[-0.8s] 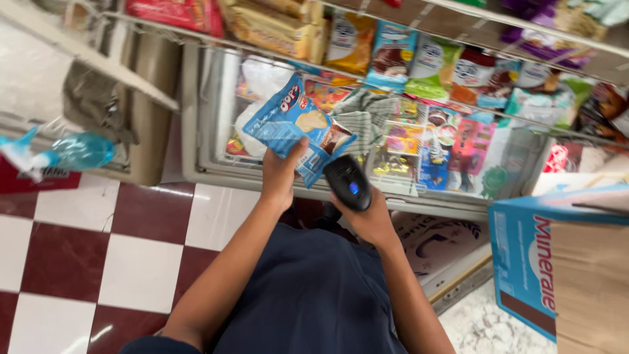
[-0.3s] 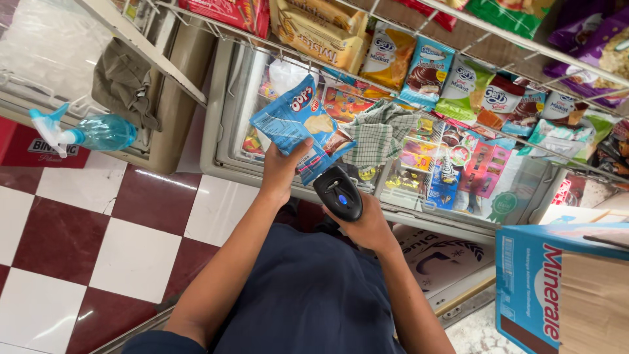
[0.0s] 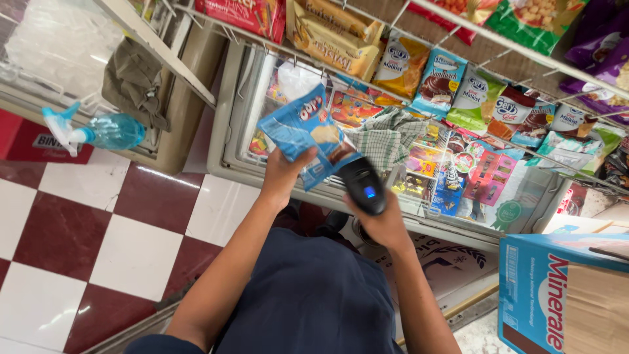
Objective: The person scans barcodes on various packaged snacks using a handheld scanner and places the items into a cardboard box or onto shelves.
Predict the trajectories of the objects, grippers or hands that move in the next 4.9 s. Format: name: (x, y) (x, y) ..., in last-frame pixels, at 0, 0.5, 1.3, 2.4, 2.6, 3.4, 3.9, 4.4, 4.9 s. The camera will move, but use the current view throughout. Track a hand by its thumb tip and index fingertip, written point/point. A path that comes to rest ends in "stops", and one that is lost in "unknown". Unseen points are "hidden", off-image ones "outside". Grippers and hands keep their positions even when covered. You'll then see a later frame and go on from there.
blue Oops chips bag: (307, 135) (383, 167) (578, 166) hidden hidden hidden hidden hidden hidden
black handheld barcode scanner: (363, 186) (440, 171) (613, 245) hidden hidden hidden outside outside (610, 283)
left hand: (313, 150)/(308, 139) (370, 177)/(368, 158) (544, 194)/(563, 142) unknown
right hand: (346, 200)/(352, 193) (398, 177)/(420, 164) (546, 215)/(601, 202) unknown

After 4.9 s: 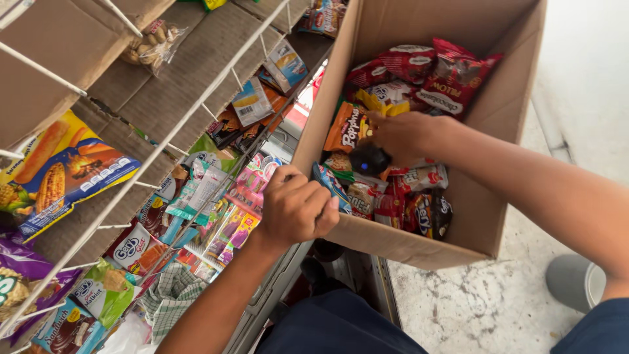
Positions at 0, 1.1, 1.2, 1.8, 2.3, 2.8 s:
black handheld barcode scanner: (370, 159) (335, 147) (334, 146) (334, 157) (350, 129) (459, 113)
blue Oops snack bag: (331, 187) (331, 187) (331, 187) (334, 185) (357, 168) (334, 239)
left hand: (335, 196)/(316, 206) (342, 186)/(315, 197) (341, 185)/(314, 196) (338, 183)/(312, 194) (334, 189)/(312, 200) (291, 237)/(248, 165)
right hand: (397, 161)/(355, 146) (331, 174)/(334, 124) (326, 175)/(339, 126) (332, 182)/(337, 137) (360, 154)/(340, 111) (400, 189)/(428, 70)

